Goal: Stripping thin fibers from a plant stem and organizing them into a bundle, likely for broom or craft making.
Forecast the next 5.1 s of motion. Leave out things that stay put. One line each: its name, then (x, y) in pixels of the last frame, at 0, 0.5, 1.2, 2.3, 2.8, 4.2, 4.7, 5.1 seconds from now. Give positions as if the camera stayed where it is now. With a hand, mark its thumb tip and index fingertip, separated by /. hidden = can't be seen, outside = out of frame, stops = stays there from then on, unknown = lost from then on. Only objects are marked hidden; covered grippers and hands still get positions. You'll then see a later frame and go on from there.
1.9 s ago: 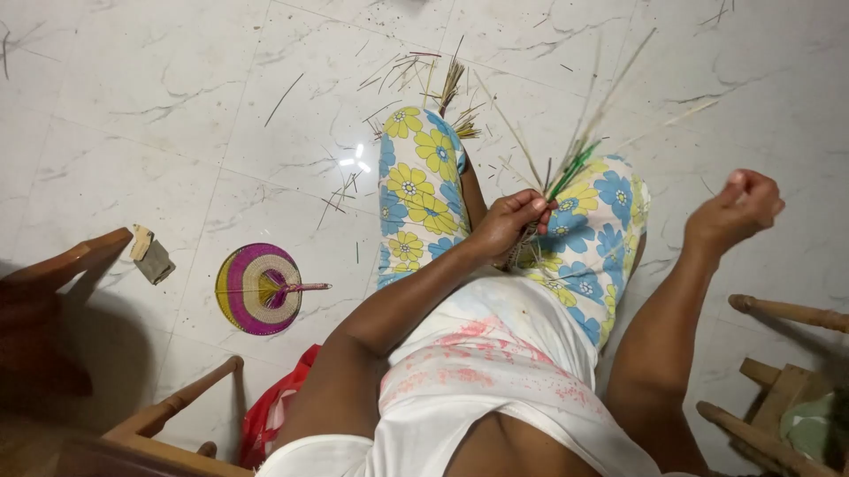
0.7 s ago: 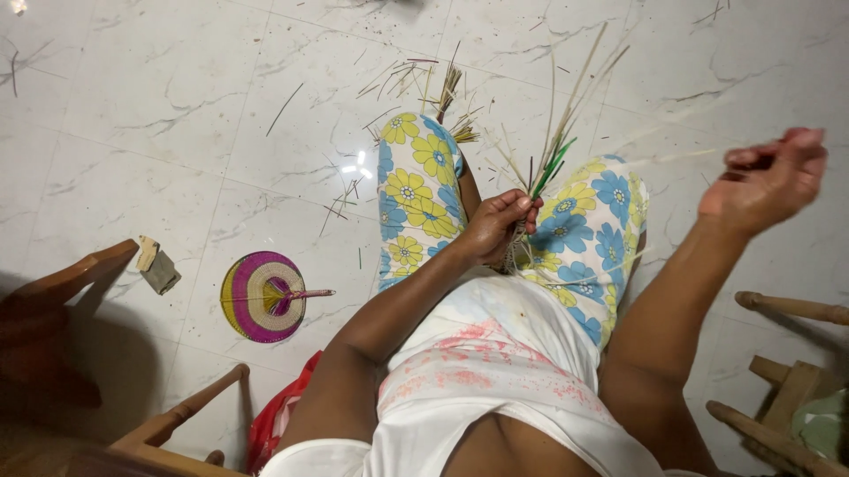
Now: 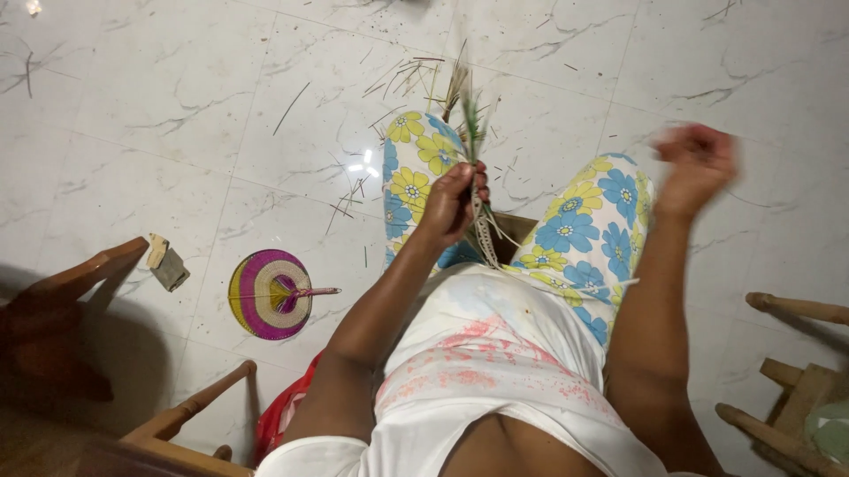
woven bundle of pale and green strips: (475, 179) (539, 175) (506, 159) (536, 165) (536, 161) hidden (541, 180) (541, 180)
thin pale plant strip: hidden hidden hidden (473, 230) (518, 252) hidden hidden (513, 202)
left hand: (471, 169)/(482, 172) (527, 186)/(534, 191) (497, 128)/(514, 125) (534, 187)/(525, 162) (521, 189)/(514, 186) (305, 148)/(319, 148) (471, 174)/(470, 169) (531, 203)/(526, 205)
right hand: (674, 133)/(691, 127) (522, 166)/(523, 174) (526, 218)/(521, 216) (536, 221)/(529, 213) (539, 216)/(533, 206) (651, 260)/(648, 255) (650, 279)/(669, 263) (538, 198)/(534, 186)

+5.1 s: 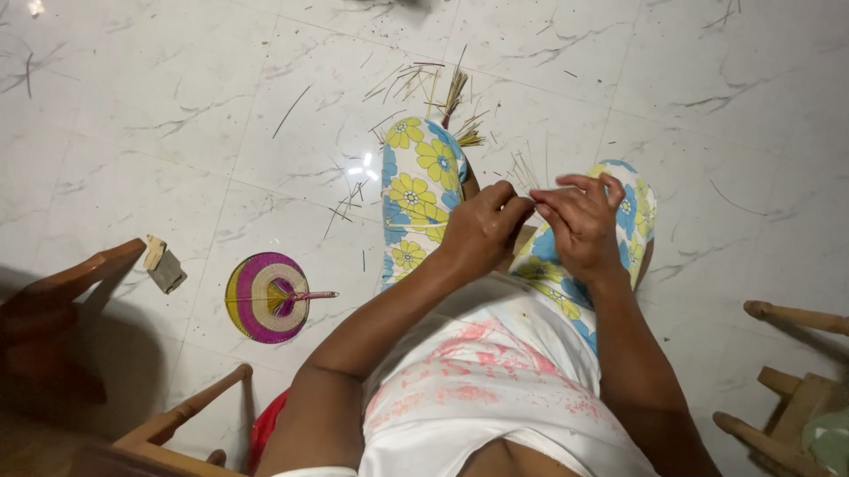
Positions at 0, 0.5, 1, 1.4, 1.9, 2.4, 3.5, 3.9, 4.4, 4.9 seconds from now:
thin pale plant strip: (511, 208) (541, 226) (526, 219) (528, 239) (554, 225) (537, 197) (523, 195) (488, 228) (489, 251) (484, 208)
left hand: (529, 209)/(524, 211) (530, 234)/(523, 237) (527, 223)/(519, 222) (517, 240)/(513, 243) (537, 234)/(535, 212) (520, 192)/(515, 195) (479, 242)/(472, 255) (487, 231)/(477, 237) (459, 266)/(450, 273) (423, 232)/(410, 222)
right hand: (536, 204)/(533, 193) (681, 156)/(669, 151) (532, 223)/(532, 217) (684, 153)/(686, 161) (589, 175)/(596, 157) (546, 200)/(550, 190) (656, 164)/(647, 161) (500, 230)/(500, 223) (680, 161)/(681, 170) (543, 160)/(561, 148)

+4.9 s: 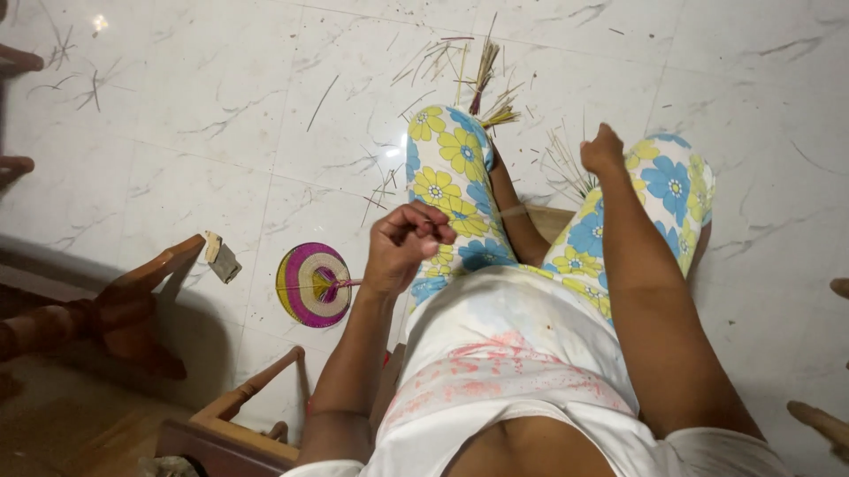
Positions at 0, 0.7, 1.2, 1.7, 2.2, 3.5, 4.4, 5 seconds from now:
thin pale plant strip: (504, 215) (487, 214) (482, 225) (422, 135) (479, 187) (459, 180) (424, 195) (510, 146)
thin pale plant strip: hidden (577, 119) (556, 102) (481, 169) (502, 199) (451, 126) (460, 133) (512, 165)
left hand: (440, 243)/(427, 233) (458, 218)/(456, 214) (449, 220)/(450, 217) (431, 153)/(424, 121) (475, 163)/(480, 147) (368, 114)/(369, 113) (326, 120)/(335, 126) (497, 145)/(497, 147)
right hand: (581, 140)/(602, 124) (578, 132)/(578, 133) (553, 43)/(557, 56) (451, 132)/(451, 133) (503, 157)/(505, 153) (766, 145)/(768, 143) (758, 150)/(752, 147) (516, 175)/(508, 172)

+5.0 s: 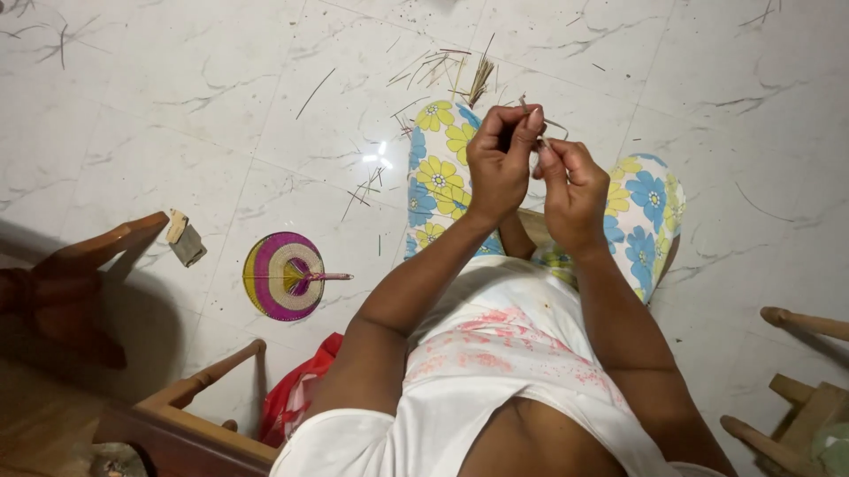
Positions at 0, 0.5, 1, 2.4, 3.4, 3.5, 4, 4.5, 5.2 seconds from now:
thin pale plant strip: (547, 122) (493, 153) (539, 122) (437, 156) (399, 217) (409, 220) (574, 265) (542, 259) (503, 251)
thin pale plant strip: (544, 142) (498, 123) (558, 138) (693, 131) (640, 255) (643, 258) (616, 251) (648, 232) (688, 197)
left hand: (536, 119)/(533, 123) (367, 61)/(373, 71) (472, 102)/(478, 105) (418, 140)/(410, 148) (392, 150)/(387, 153) (418, 158)/(414, 161) (564, 257)/(544, 266) (374, 152)/(366, 159) (418, 256)/(417, 253)
right hand: (547, 151)/(537, 150) (671, 193)/(658, 199) (520, 222)/(511, 196) (648, 168)/(650, 171) (640, 281)/(643, 281) (642, 284)/(648, 286) (625, 292)/(630, 290) (641, 272)/(647, 268) (728, 208)/(715, 208)

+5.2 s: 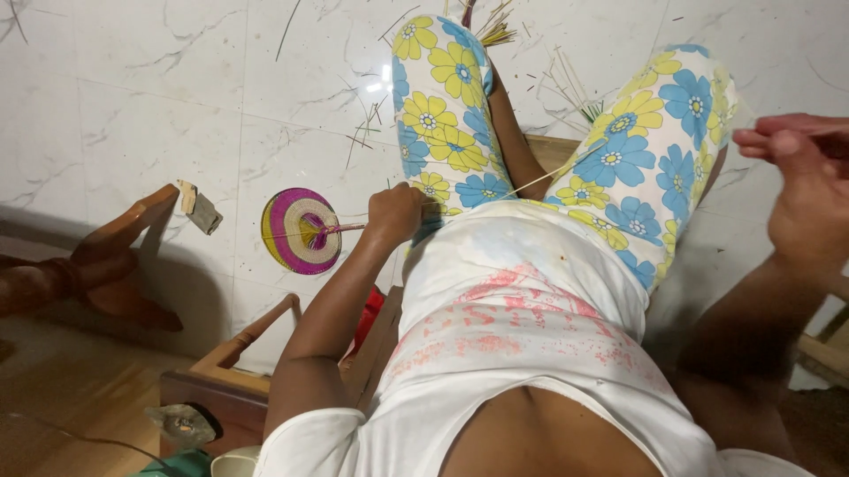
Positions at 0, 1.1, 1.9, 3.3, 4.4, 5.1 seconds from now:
thin pale plant strip: (511, 193) (519, 94) (518, 78) (449, 51) (597, 95) (613, 93)
thin pale plant strip: (736, 113) (551, 85) (553, 111) (538, 104) outside outside
left hand: (416, 211)/(415, 208) (560, 103)/(563, 92) (551, 99)/(558, 98) (491, 52)/(503, 33) (546, 117)/(554, 99) (481, 92)/(497, 133)
right hand: (791, 123)/(773, 125) (569, 161)/(579, 165) (554, 167)/(566, 168) (578, 154)/(592, 134) (684, 70)/(691, 73) (839, 44)/(839, 59)

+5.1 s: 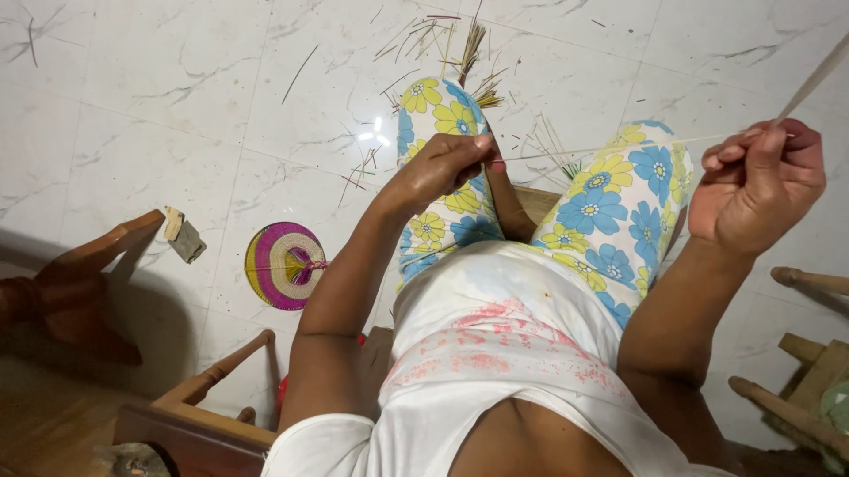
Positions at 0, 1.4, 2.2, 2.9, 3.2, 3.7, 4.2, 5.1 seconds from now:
thin pale plant strip: (597, 148) (511, 251) (509, 251) (513, 257) (466, 177) (594, 182) (653, 162) (639, 198)
thin pale plant strip: (809, 86) (557, 100) (554, 104) (567, 123) (631, 109) (614, 133) (570, 117) (568, 135)
left hand: (488, 138)/(499, 175) (569, 151)/(574, 144) (562, 151)/(566, 150) (563, 146)/(568, 129) (432, 89)/(428, 68) (574, 185)/(579, 175) (563, 188)/(562, 179) (574, 201)/(573, 189)
right hand: (768, 124)/(769, 135) (588, 169)/(591, 164) (586, 176)/(586, 173) (579, 181)/(586, 183) (606, 171)/(608, 176) (568, 194)/(580, 191) (564, 198)/(598, 185) (565, 199)/(579, 198)

